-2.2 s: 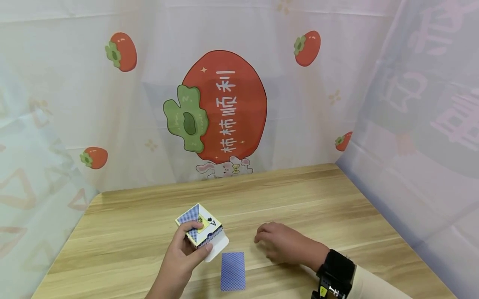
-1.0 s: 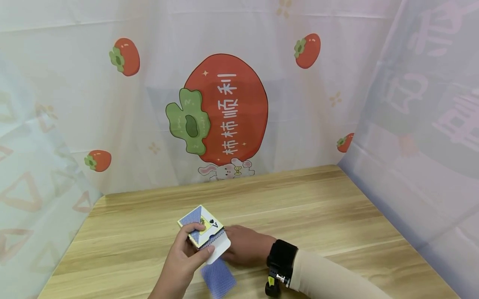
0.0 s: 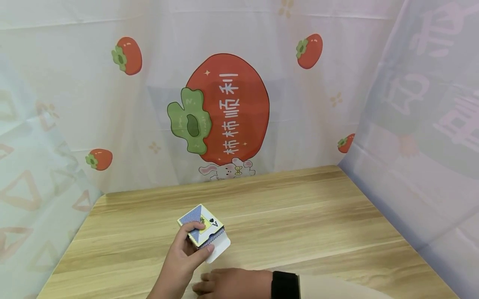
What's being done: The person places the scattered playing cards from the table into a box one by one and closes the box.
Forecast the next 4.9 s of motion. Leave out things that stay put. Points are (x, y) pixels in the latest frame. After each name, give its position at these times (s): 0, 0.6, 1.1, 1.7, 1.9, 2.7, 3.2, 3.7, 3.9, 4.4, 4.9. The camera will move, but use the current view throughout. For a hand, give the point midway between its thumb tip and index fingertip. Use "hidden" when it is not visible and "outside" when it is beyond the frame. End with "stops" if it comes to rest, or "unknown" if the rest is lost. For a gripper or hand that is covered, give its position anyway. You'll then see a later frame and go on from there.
blue-backed playing card: hidden hidden (248, 282) (257, 286) (259, 288) hidden hidden (241, 263) (238, 262) (234, 261) (229, 256)
right hand: outside outside (239, 287) (251, 292) (251, 295) outside outside (231, 251) (229, 249) (225, 248) (223, 241)

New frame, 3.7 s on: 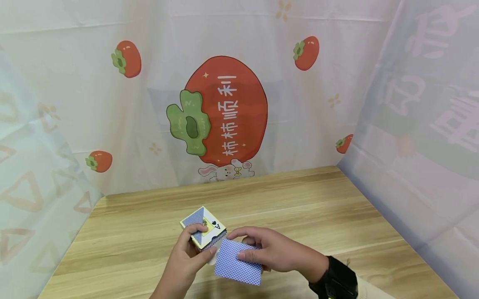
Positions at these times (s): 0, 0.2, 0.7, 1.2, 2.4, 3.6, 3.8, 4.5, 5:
playing card box: (204, 228) (204, 228) (205, 228) (203, 227) (199, 225) (216, 230) (222, 237) (225, 257) (225, 257)
blue-backed playing card: (239, 262) (237, 261) (232, 261) (228, 255) (214, 236) hidden hidden hidden hidden
left hand: (208, 240) (209, 241) (209, 241) (208, 240) (206, 238) (223, 246) (214, 242) (214, 234) (215, 235)
right hand: (229, 251) (228, 248) (224, 248) (222, 241) (220, 229) (224, 232) (227, 231) (220, 228) (221, 232)

